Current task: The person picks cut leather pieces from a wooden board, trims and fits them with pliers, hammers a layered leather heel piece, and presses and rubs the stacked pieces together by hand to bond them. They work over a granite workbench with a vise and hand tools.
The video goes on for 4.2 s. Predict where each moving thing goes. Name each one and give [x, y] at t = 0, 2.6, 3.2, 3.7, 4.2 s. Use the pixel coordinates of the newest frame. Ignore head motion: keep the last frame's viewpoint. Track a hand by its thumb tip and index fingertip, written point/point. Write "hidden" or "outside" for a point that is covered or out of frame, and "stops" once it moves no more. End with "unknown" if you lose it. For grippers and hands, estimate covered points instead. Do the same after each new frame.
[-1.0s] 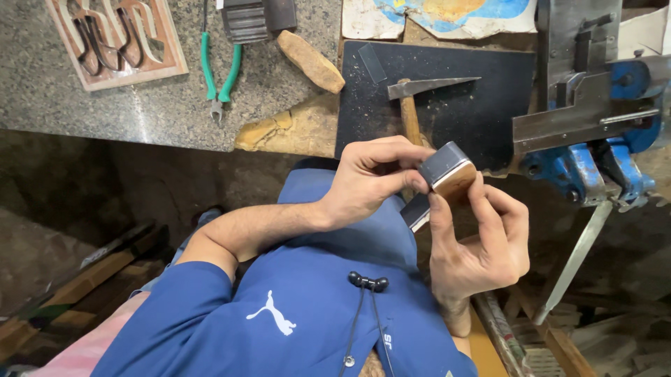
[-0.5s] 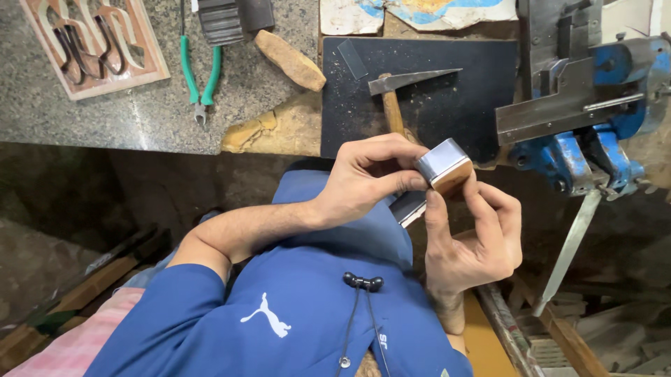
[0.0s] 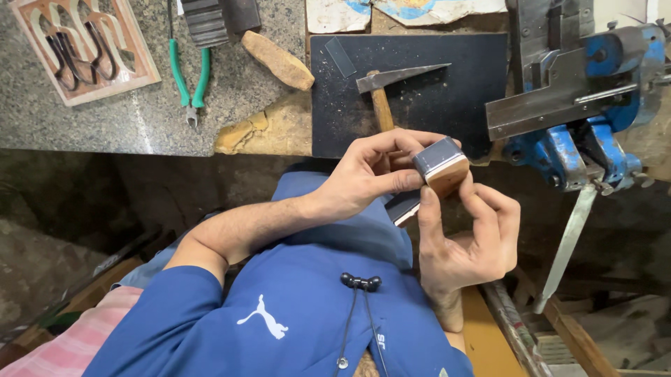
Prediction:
bent steel strip: [435, 160] hidden hidden [565, 0] [516, 68]
curved brown wooden template piece: [447, 178] [400, 126] [400, 126] [400, 126] hidden
steel lever handle of the blue bending press: [565, 246] [528, 269] [524, 261] [532, 248] [568, 254]
right hand: [424, 188]/[460, 182] [526, 310]/[535, 317] [522, 303]/[532, 306] [523, 280]/[540, 284] [427, 115]/[450, 106]

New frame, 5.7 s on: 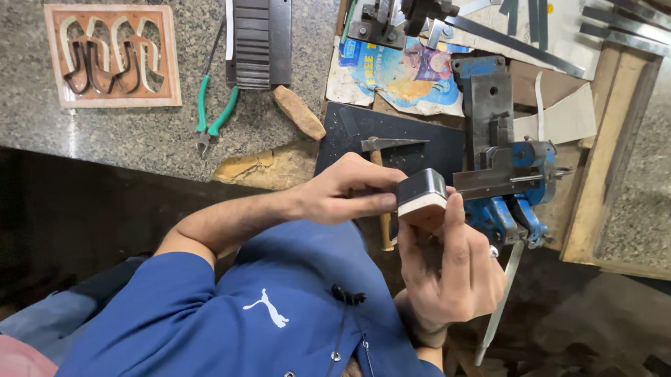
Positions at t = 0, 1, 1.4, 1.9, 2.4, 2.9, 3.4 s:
bent steel strip: [421, 185] [439, 176] [445, 180] [449, 181] [446, 180] [443, 143] [460, 148]
curved brown wooden template piece: [425, 213] [426, 205] [425, 210] [427, 212] [424, 205] [433, 210] [412, 192]
left hand: [393, 201]/[415, 188] [418, 181]/[425, 186] [420, 186]/[422, 188] [423, 189]/[429, 187] [430, 178]/[448, 175] [418, 164]/[428, 157] [432, 179]/[440, 165]
right hand: [410, 202]/[460, 191] [425, 203]/[471, 200] [431, 205]/[475, 204] [432, 211]/[471, 205] [439, 201]/[464, 199] [439, 209]/[458, 207] [434, 196]/[445, 189]

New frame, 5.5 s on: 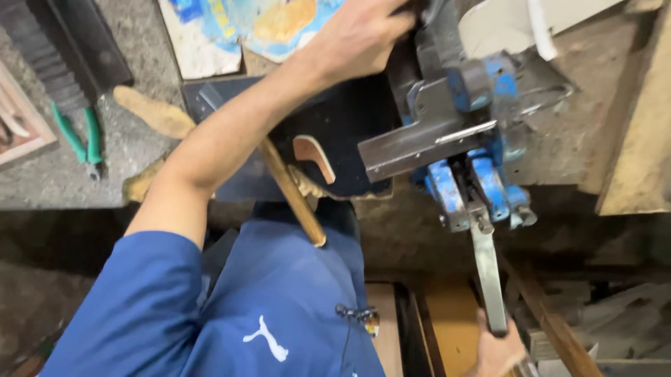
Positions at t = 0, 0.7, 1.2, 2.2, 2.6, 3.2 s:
bent steel strip: [430, 10] [436, 10] [202, 106] outside [9, 322] [103, 306]
curved brown wooden template piece: [315, 155] [315, 155] [269, 182] [8, 338] [35, 351] [123, 331]
steel lever handle of the blue bending press: [490, 281] [489, 265] [480, 289] stops
left hand: [396, 36]/[405, 31] [403, 39]/[412, 20] [170, 117]/[207, 114] [3, 304]/[28, 292] outside/[36, 317] [45, 295]/[96, 282]
right hand: [483, 313]/[499, 321] [475, 296]/[497, 300] [313, 154]/[310, 125] [39, 319]/outside [48, 335]/[24, 360] [110, 328]/[134, 357]

